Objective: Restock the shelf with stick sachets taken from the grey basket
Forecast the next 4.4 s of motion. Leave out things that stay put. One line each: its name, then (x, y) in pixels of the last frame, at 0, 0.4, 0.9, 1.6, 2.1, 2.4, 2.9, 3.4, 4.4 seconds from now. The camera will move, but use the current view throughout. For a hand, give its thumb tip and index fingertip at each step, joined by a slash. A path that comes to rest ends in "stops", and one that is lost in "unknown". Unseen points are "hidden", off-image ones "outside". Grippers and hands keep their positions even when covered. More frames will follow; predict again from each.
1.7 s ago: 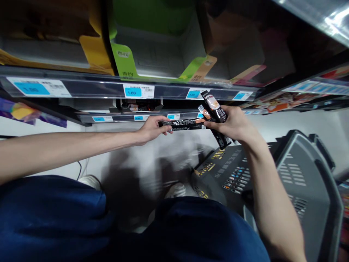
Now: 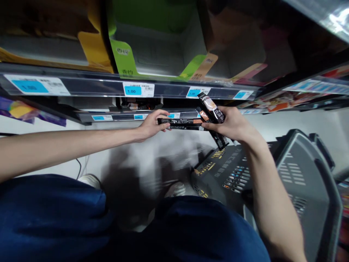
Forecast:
black stick sachet: (181, 124) (181, 124) (181, 122) (186, 116) (184, 123) (150, 105) hidden hidden hidden
black stick sachet: (213, 130) (213, 130) (212, 131) (212, 121) (210, 128) (214, 133) (218, 132) (206, 126) (189, 123)
black stick sachet: (215, 114) (215, 114) (214, 115) (224, 103) (218, 110) (217, 113) (221, 111) (218, 107) (212, 109)
left hand: (172, 126)/(171, 117) (170, 131)/(168, 117) (171, 123)/(169, 116) (172, 118)/(172, 123) (176, 133)/(173, 134) (140, 105)/(140, 103) (141, 95)/(135, 95) (155, 114)/(155, 113) (189, 131)/(183, 126)
right hand: (202, 125)/(207, 120) (202, 126)/(207, 120) (201, 125)/(205, 120) (204, 111)/(208, 111) (201, 115)/(206, 117) (202, 117)/(208, 113) (202, 116)/(214, 113) (198, 114)/(205, 110) (193, 113)/(197, 107)

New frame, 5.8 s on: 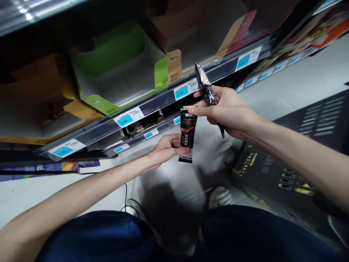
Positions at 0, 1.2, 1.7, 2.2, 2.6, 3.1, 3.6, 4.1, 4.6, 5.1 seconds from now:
black stick sachet: (187, 135) (187, 135) (184, 129) (180, 132) (183, 132) (182, 133) (162, 126) (148, 122) hidden hidden
black stick sachet: (210, 96) (210, 96) (209, 95) (205, 101) (205, 101) (205, 102) (207, 99) (207, 101) (201, 99) (184, 121)
left hand: (193, 151)/(190, 144) (191, 150)/(189, 145) (191, 148)/(180, 136) (179, 140)/(182, 136) (182, 138)/(184, 138) (178, 131)/(187, 139) (159, 132)/(160, 124) (141, 126)/(139, 121) (146, 123)/(144, 118) (172, 128)/(178, 128)
right hand: (187, 111)/(195, 99) (188, 111)/(194, 98) (188, 111)/(194, 100) (188, 116)/(191, 107) (193, 116)/(194, 105) (193, 116)/(193, 107) (195, 116)/(197, 107) (195, 115)/(198, 108) (188, 106)/(193, 110) (177, 129)/(186, 126)

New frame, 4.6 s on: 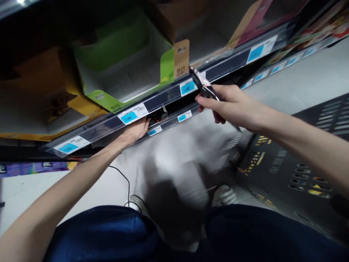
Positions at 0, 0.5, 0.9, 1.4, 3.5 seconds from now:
black stick sachet: (210, 94) (191, 118) (188, 121) (191, 125) (185, 139)
left hand: (150, 120)/(148, 115) (177, 125)/(183, 125) (188, 138)/(183, 130) (190, 146)/(188, 133) (187, 122)/(177, 117)
right hand: (195, 102)/(201, 106) (183, 125)/(192, 123) (184, 120)/(187, 123) (185, 121)/(191, 126) (188, 158)/(195, 153)

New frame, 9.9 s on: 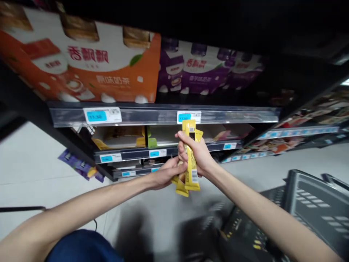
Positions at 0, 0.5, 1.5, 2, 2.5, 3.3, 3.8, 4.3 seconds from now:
yellow stick sachet: (191, 156) (173, 179) (169, 184) (168, 179) (170, 179) (177, 180) (198, 182) (154, 146)
yellow stick sachet: (184, 178) (180, 175) (172, 187) (173, 184) (174, 184) (181, 182) (178, 180) (175, 185)
yellow stick sachet: (220, 194) (183, 183) (178, 193) (178, 188) (178, 187) (186, 185) (186, 179) (180, 187)
left hand: (190, 167)/(193, 164) (182, 181)/(179, 184) (173, 187)/(173, 190) (176, 194)/(173, 187) (175, 190)/(172, 186) (179, 190)/(175, 184) (185, 192)/(192, 187) (139, 149)/(149, 150)
right hand: (180, 134)/(176, 139) (177, 168)/(178, 167) (173, 182)/(174, 186) (172, 185)/(175, 183) (171, 187)/(171, 188) (177, 185)/(177, 184) (176, 190)/(175, 184) (174, 185)/(173, 188)

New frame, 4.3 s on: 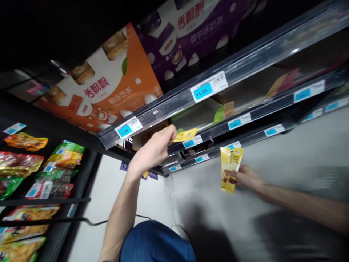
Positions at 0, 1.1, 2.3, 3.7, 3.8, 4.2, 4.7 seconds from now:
yellow stick sachet: (225, 169) (225, 166) (177, 127) hidden hidden hidden hidden
yellow stick sachet: (233, 170) (233, 168) (217, 164) (212, 162) (210, 162) (207, 163) (208, 155)
left hand: (166, 145)/(176, 142) (163, 141)/(164, 136) (178, 140)/(178, 131) (148, 135)/(150, 132) (155, 135)/(158, 133) (208, 172)/(209, 164) (194, 162)/(209, 157)
right hand: (225, 169)/(225, 173) (224, 169)/(223, 170) (203, 165)/(207, 168) (208, 156)/(203, 165) (206, 156)/(201, 166) (201, 161)/(201, 174) (200, 158)/(193, 160)

